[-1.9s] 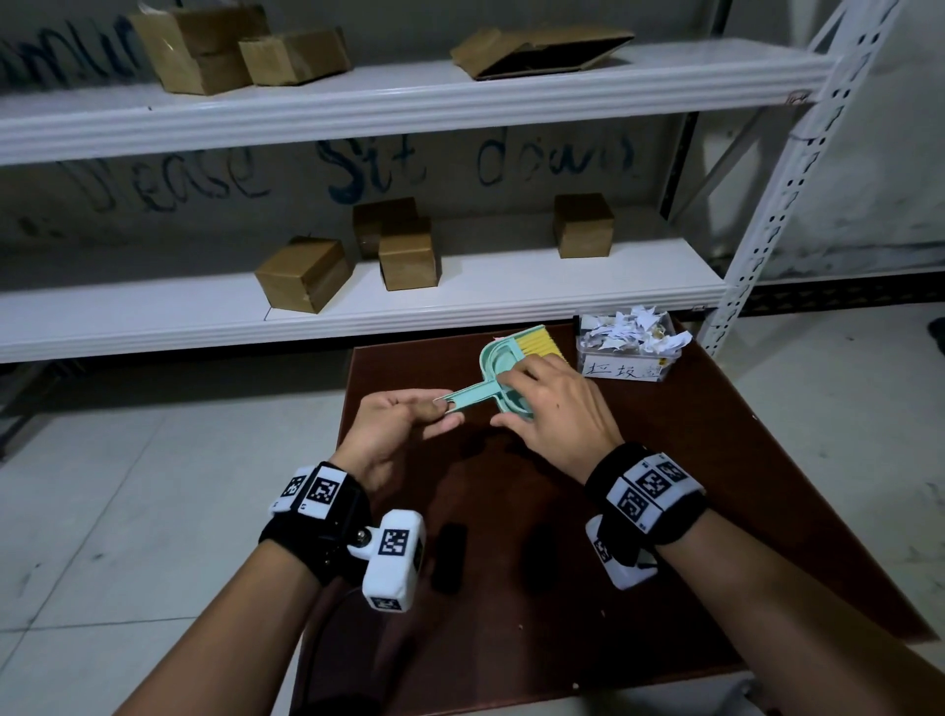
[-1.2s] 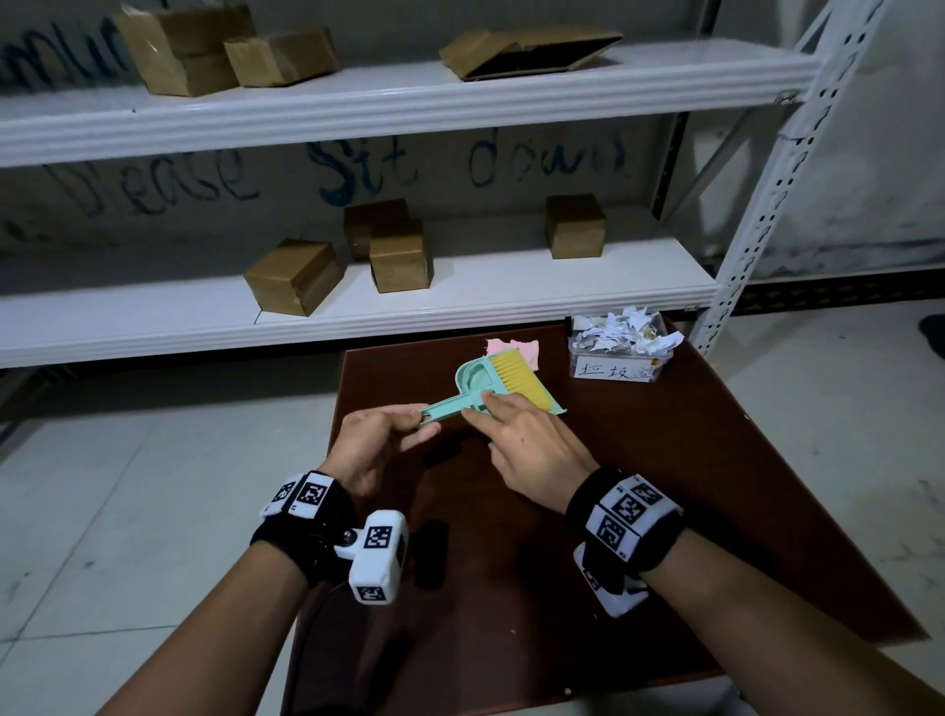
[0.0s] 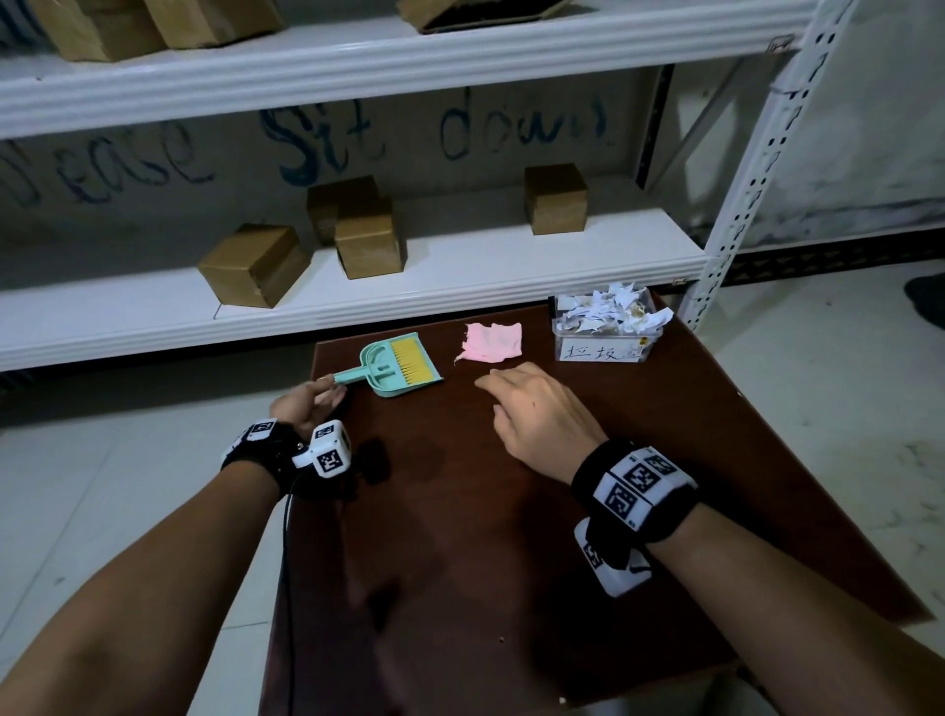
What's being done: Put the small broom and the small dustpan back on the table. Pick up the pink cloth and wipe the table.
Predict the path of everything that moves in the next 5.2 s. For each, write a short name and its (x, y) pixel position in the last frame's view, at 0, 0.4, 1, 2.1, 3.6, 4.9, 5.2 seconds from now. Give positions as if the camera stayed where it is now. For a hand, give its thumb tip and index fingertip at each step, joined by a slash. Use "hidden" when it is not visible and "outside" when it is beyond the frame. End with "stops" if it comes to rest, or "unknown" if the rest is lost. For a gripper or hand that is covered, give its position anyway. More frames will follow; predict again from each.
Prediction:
pink cloth: (492, 343) (492, 343) (492, 343) (481, 338) (325, 407) (255, 704) outside
left hand: (330, 385)/(334, 382) (321, 374)/(325, 377) (341, 379)/(346, 367) (159, 364)/(170, 356) (34, 361)/(39, 355) (93, 372)/(100, 362) (111, 372)/(119, 363)
right hand: (506, 410)/(486, 385) (511, 410)/(494, 388) (503, 432)/(487, 408) (466, 372)/(478, 336) (313, 441)/(312, 411) outside/(263, 712) outside

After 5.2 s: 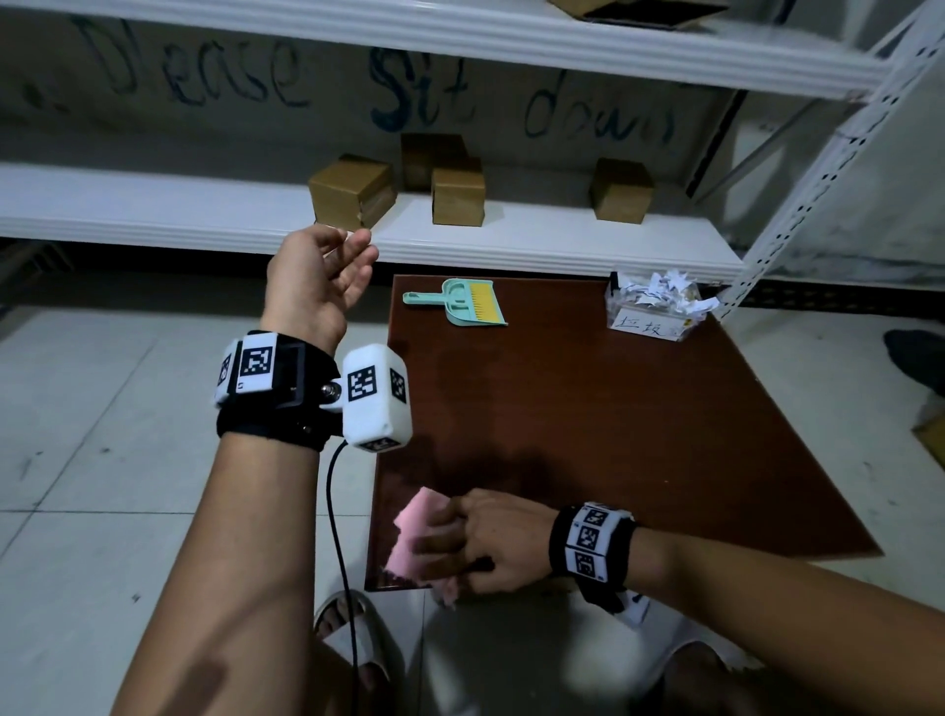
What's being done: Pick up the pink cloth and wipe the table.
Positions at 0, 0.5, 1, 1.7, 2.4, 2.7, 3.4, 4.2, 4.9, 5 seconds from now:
pink cloth: (418, 539) (436, 454) (449, 349) (480, 350) (484, 445) (488, 496) (599, 510) (543, 394) (530, 301) (527, 297)
left hand: (339, 236)/(347, 231) (324, 236)/(330, 231) (309, 230)/(316, 221) (315, 229)/(321, 221) (380, 249)/(387, 243) (401, 257)/(410, 252) (415, 262)/(425, 256) (391, 251)/(401, 247) (356, 238)/(363, 232) (355, 234)/(362, 228)
right hand: (455, 574)/(423, 565) (450, 485)/(418, 482) (440, 377)/(430, 350) (472, 377)/(460, 351) (496, 479)/(469, 449) (506, 532)/(475, 521) (623, 549)/(668, 530) (544, 417)/(535, 403) (528, 320)/(515, 298) (523, 316)/(511, 294)

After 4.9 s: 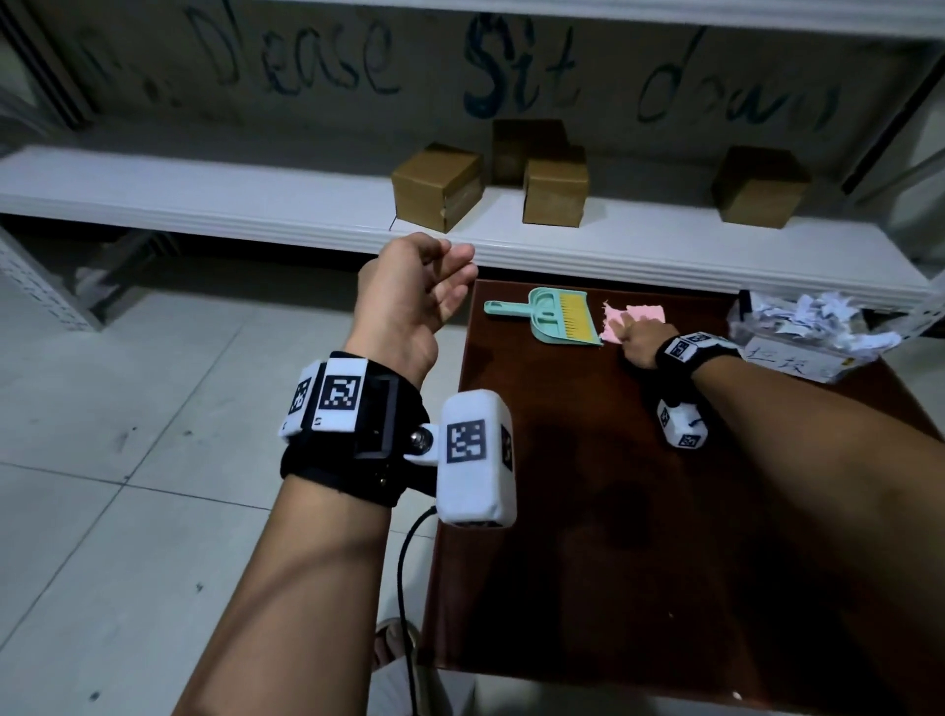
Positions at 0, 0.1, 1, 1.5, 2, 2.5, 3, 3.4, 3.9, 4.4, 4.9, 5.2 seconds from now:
pink cloth: (632, 320) (629, 314) (647, 304) (651, 355) (659, 446) (693, 549) (742, 648) (785, 643) (726, 512) (690, 404) (673, 336) (671, 321)
left hand: (438, 247)/(448, 239) (437, 242)/(446, 235) (450, 247)/(457, 238) (488, 255)/(498, 249) (523, 279)/(537, 275) (580, 344)/(591, 338) (609, 382)/(618, 373) (593, 369)/(604, 367) (557, 305)/(571, 307) (536, 270)/(546, 269) (478, 240)/(484, 240) (466, 234)/(474, 237)
right hand: (629, 343)/(613, 314) (622, 338)/(608, 309) (639, 326)/(633, 299) (643, 380)/(635, 354) (654, 458)/(657, 434) (700, 585)/(699, 560) (746, 683)/(757, 688) (785, 671)/(784, 672) (738, 528)/(735, 518) (683, 416)/(692, 414) (680, 361)/(665, 333) (673, 352)/(663, 320)

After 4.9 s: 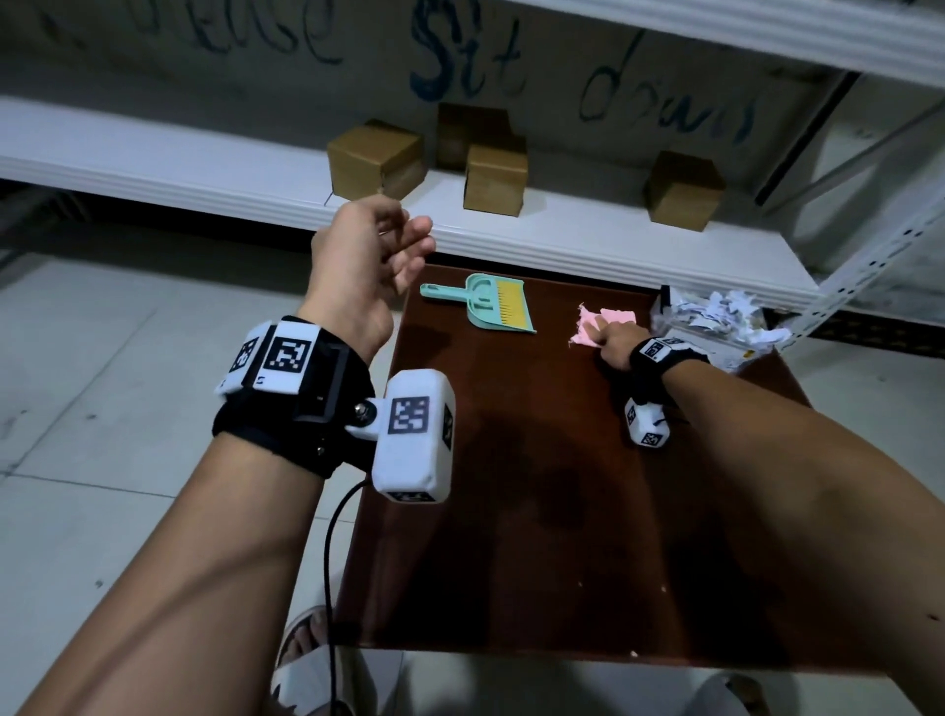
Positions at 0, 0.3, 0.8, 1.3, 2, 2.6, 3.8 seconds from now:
pink cloth: (602, 326) (602, 313) (607, 306) (604, 337) (635, 409) (643, 466) (678, 619)
left hand: (400, 210)/(407, 212) (389, 204)/(397, 208) (395, 201)/(406, 205) (428, 205)/(438, 210) (479, 237)/(493, 245) (510, 266)/(522, 275) (553, 389)/(556, 406)
right hand: (607, 350)/(595, 324) (602, 342)/(595, 311) (607, 330)/(591, 300) (611, 364)/(584, 333) (650, 444)/(608, 408) (656, 500)/(619, 464) (690, 658)/(692, 644)

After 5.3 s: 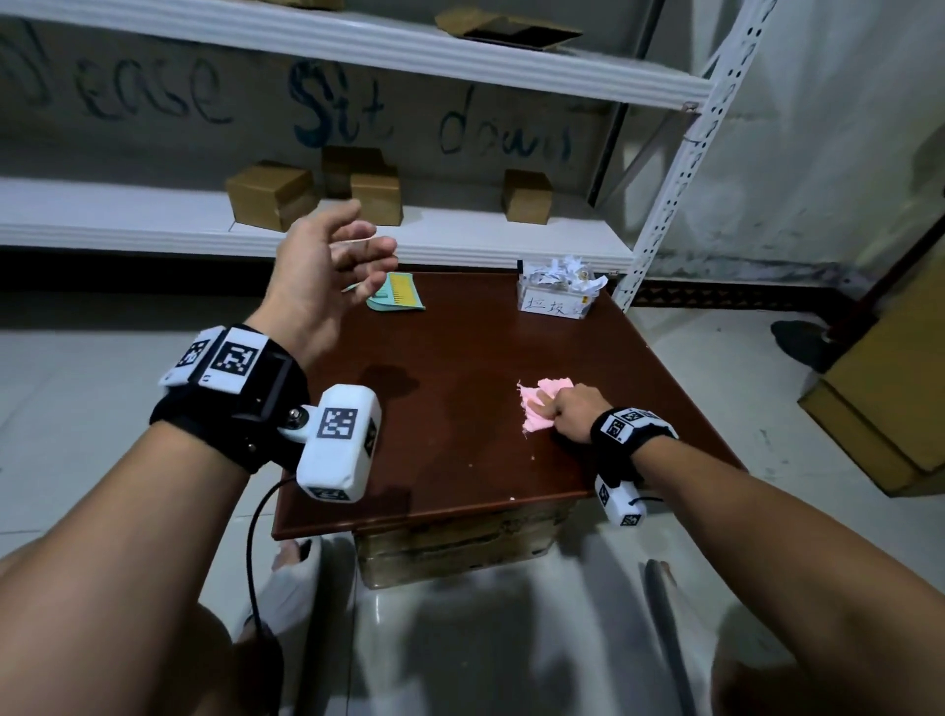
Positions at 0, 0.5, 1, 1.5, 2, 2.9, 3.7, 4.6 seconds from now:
pink cloth: (545, 402) (536, 345) (535, 325) (538, 329) (541, 364) (579, 448) (593, 449) (595, 388)
left hand: (360, 206)/(371, 228) (345, 192)/(354, 213) (357, 193)/(364, 213) (344, 202)/(353, 222) (361, 212)/(368, 233) (418, 226)/(423, 246) (415, 228)/(419, 247) (410, 216)/(416, 237)
right hand: (564, 421)/(548, 414) (547, 363)/(529, 345) (545, 346)/(532, 326) (540, 351)/(537, 327) (544, 387)/(544, 379) (567, 461)/(588, 454) (587, 467)/(592, 470) (591, 397)/(609, 403)

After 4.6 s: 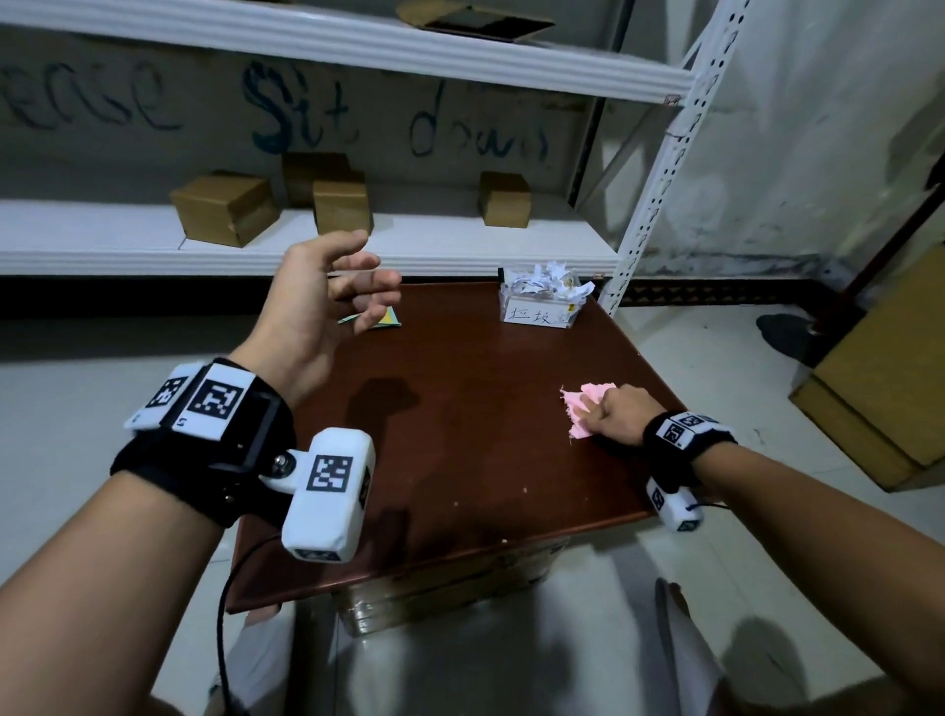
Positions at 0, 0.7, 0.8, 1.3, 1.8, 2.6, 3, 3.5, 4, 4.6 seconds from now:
pink cloth: (588, 406) (559, 341) (559, 340) (579, 351) (601, 388) (645, 458) (680, 475) (665, 435) (615, 359) (594, 307)
left hand: (366, 232)/(375, 256) (339, 199)/(353, 223) (343, 201)/(356, 225) (353, 205)/(365, 227) (368, 217)/(380, 241) (378, 234)/(388, 259) (347, 228)/(362, 252) (345, 218)/(358, 242) (358, 212)/(370, 234) (346, 216)/(358, 235)
right hand: (584, 417)/(604, 421) (549, 356)/(565, 352) (549, 355)/(566, 351) (564, 352)/(585, 346) (591, 397)/(608, 384) (643, 486)/(657, 486) (683, 505)/(704, 509) (667, 461)/(688, 464) (623, 385)/(610, 370) (591, 329)/(579, 324)

